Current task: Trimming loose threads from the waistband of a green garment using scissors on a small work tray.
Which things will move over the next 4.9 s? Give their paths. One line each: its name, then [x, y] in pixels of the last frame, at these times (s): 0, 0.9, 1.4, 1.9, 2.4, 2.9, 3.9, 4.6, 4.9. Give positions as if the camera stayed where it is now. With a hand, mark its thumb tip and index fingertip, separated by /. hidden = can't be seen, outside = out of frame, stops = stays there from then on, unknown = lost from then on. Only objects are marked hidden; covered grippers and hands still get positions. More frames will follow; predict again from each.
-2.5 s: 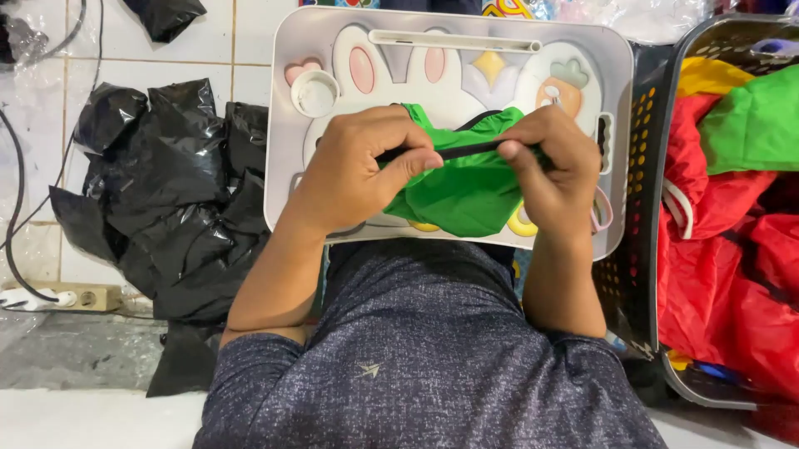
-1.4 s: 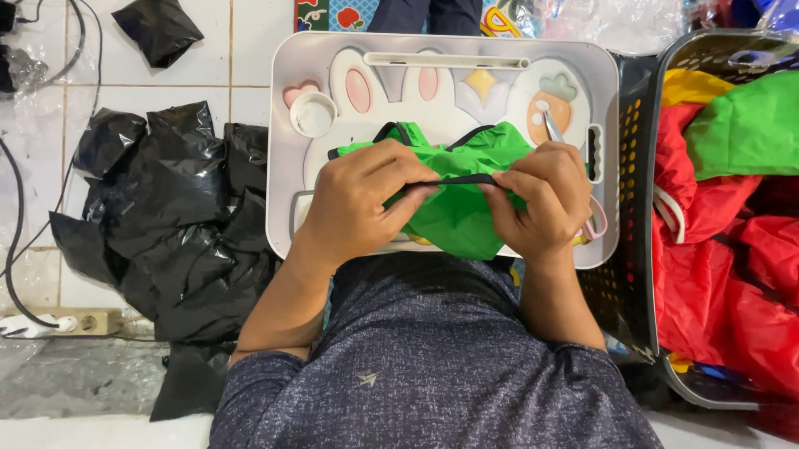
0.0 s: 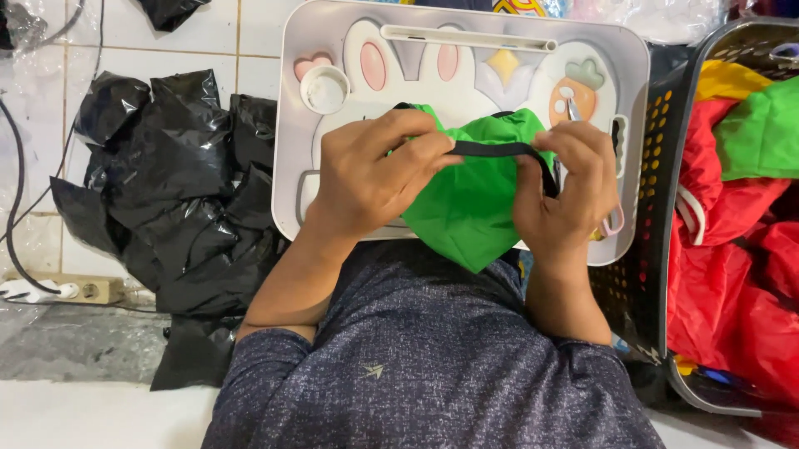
green garment with black waistband: [467, 190] [465, 186] [476, 168] [450, 169] [451, 177] [451, 180] [481, 169] [453, 178] [452, 178]
left hand: [451, 136]/[448, 142] [432, 164]/[439, 141] [424, 122]/[426, 125] [425, 123]/[426, 129] [425, 137]/[421, 141] [411, 136]/[421, 135] [407, 133]/[403, 153] [418, 142]/[417, 143] [408, 147]/[412, 155]
right hand: [522, 146]/[543, 130] [494, 115]/[511, 90] [538, 95]/[541, 114] [470, 134]/[496, 95] [525, 116]/[522, 112] [539, 113]/[534, 112] [640, 79]/[629, 114] [530, 125]/[525, 123] [538, 109]/[527, 111]

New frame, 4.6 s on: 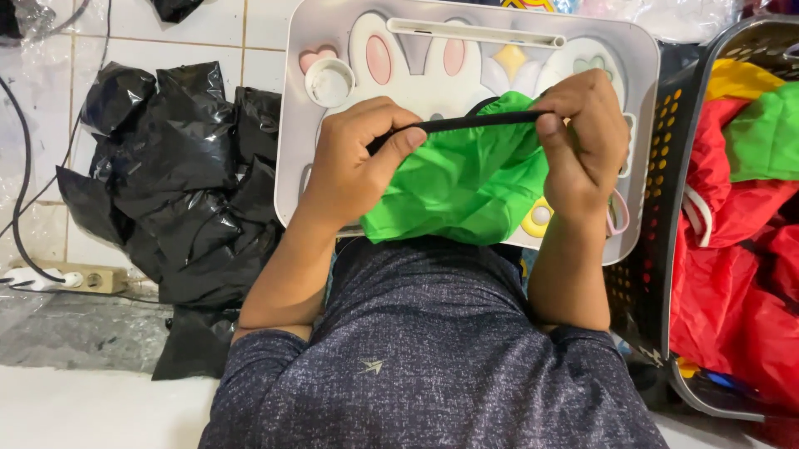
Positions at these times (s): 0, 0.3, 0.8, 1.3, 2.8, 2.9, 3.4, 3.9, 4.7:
left hand: [423, 137]/[421, 138] [412, 141]/[416, 150] [446, 155]/[445, 141] [405, 125]/[393, 138] [457, 120]/[456, 114] [471, 127]/[475, 119] [451, 135]/[452, 157] [430, 175]/[447, 150] [462, 122]/[461, 131]
right hand: [536, 122]/[532, 120] [545, 106]/[534, 108] [486, 128]/[487, 124] [602, 89]/[610, 124] [545, 137]/[555, 132] [510, 138]/[527, 127] [557, 125]/[538, 135] [531, 121]/[536, 125] [486, 127]/[493, 119]

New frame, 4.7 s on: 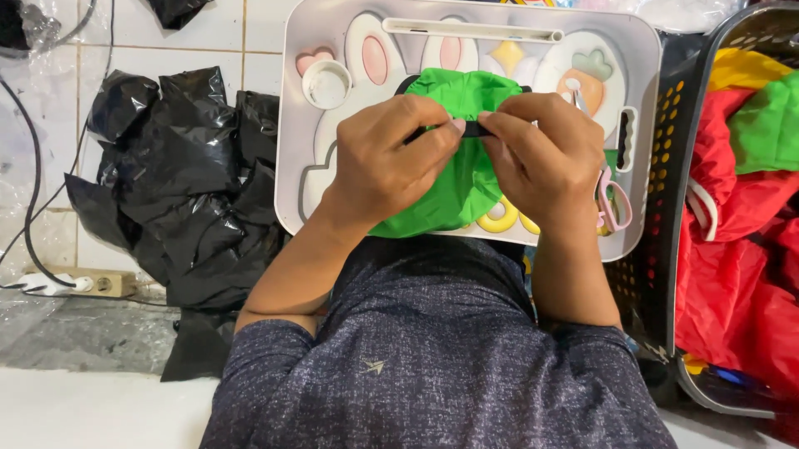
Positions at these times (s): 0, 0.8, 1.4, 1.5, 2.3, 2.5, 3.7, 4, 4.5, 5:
green garment with black waistband: [459, 162] [447, 158] [449, 138] [442, 119] [440, 139] [446, 146] [456, 145] [454, 143] [470, 145] [482, 147]
left hand: [456, 123]/[455, 132] [449, 109]/[430, 98] [395, 93]/[387, 90] [382, 92]/[371, 96] [380, 107]/[363, 112] [411, 115]/[393, 112] [476, 162]/[474, 135] [480, 161]/[460, 144] [484, 153]/[473, 142] [508, 152]/[497, 138]
right hand: [482, 128]/[488, 119] [544, 83]/[552, 86] [558, 95]/[564, 109] [580, 100]/[579, 122] [606, 114]/[604, 134] [596, 105]/[596, 127] [494, 123]/[497, 122] [495, 153]/[489, 128] [498, 144]/[500, 136] [543, 142]/[555, 135]

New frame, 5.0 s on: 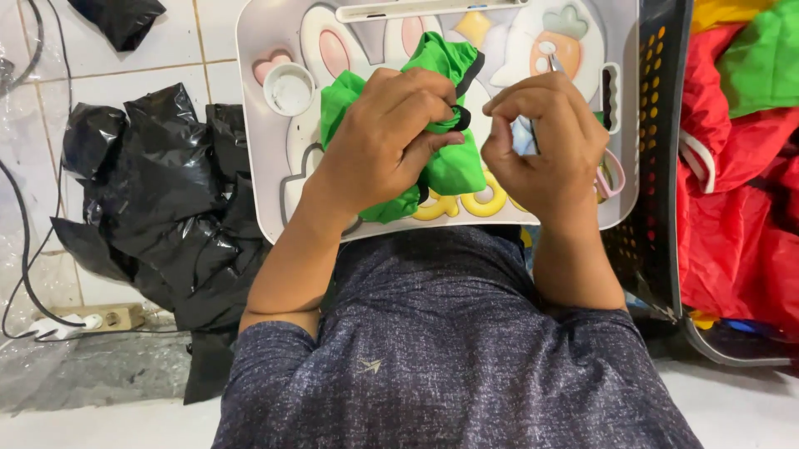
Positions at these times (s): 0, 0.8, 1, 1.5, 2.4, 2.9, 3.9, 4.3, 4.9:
green garment with black waistband: [431, 135] [428, 125] [423, 132] [409, 130] [413, 126] [404, 124] [389, 142] [386, 138] [385, 135]
pink-handled scissors: [587, 131] [587, 131] [587, 131] [579, 129] [583, 129] [565, 130] [524, 143] [529, 141] [533, 145]
left hand: [460, 135]/[443, 124] [476, 127]/[462, 108] [467, 94]/[445, 84] [454, 73]/[459, 66] [427, 51]/[453, 65] [430, 73]/[451, 67] [426, 91]/[451, 91] [432, 101]/[454, 82] [436, 104]/[459, 85]
right hand: [496, 118]/[504, 111] [500, 110]/[507, 100] [547, 112]/[552, 107] [569, 162]/[580, 158] [586, 182]/[602, 167] [530, 198]/[551, 174] [509, 181]/[538, 181] [507, 189]/[544, 175] [508, 188]/[546, 172]

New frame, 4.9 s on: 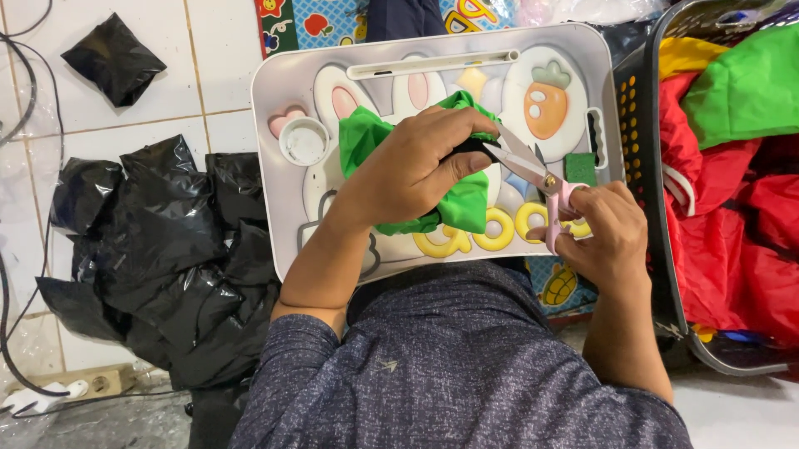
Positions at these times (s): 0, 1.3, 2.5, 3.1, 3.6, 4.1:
green garment with black waistband: [437, 181] [442, 180] [451, 163] [443, 148] [440, 147] [435, 144]
left hand: [486, 153]/[504, 136] [483, 153]/[502, 145] [483, 140]/[481, 105] [473, 132]/[477, 101] [477, 134]/[480, 105] [465, 129]/[473, 95]
right hand: [529, 221]/[564, 205] [525, 230]/[554, 211] [540, 228]/[573, 207] [559, 220]/[579, 206] [551, 220]/[577, 210] [560, 222]/[579, 211]

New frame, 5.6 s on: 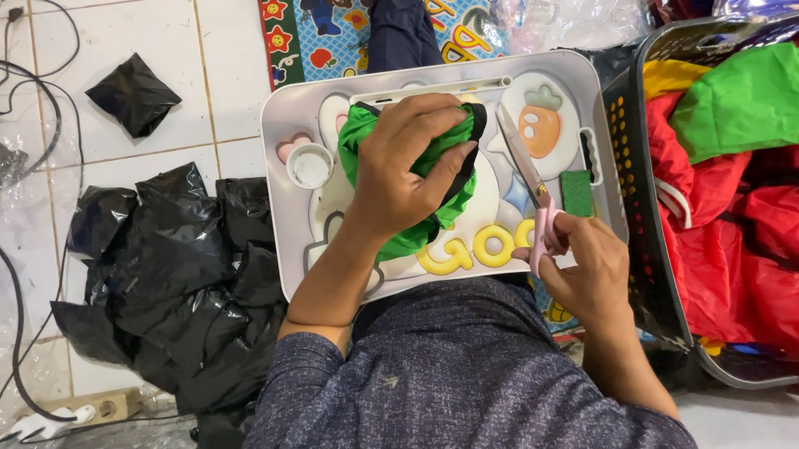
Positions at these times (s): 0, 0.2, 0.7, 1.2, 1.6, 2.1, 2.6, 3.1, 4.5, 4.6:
green garment with black waistband: [432, 168] [432, 175] [437, 183] [435, 191] [440, 188] [431, 190] [472, 177] [476, 181] [449, 146] [453, 148]
pink-handled scissors: [542, 193] [540, 188] [553, 187] [588, 177] [584, 183] [607, 221] stops
left hand: [470, 139]/[469, 121] [472, 140]/[470, 116] [468, 139]/[478, 125] [473, 152]/[473, 136] [477, 158]/[478, 137] [499, 182]/[506, 172] [438, 150]/[448, 137] [490, 163]/[483, 125] [403, 95]/[388, 81] [405, 107]/[404, 86]
right hand: [526, 240]/[550, 225] [530, 233]/[550, 220] [557, 230]/[557, 220] [591, 224]/[604, 227] [583, 235]/[600, 231] [503, 185]/[512, 169] [563, 118]/[589, 112] [531, 130]/[548, 131] [535, 152]/[527, 129] [550, 162]/[535, 138]

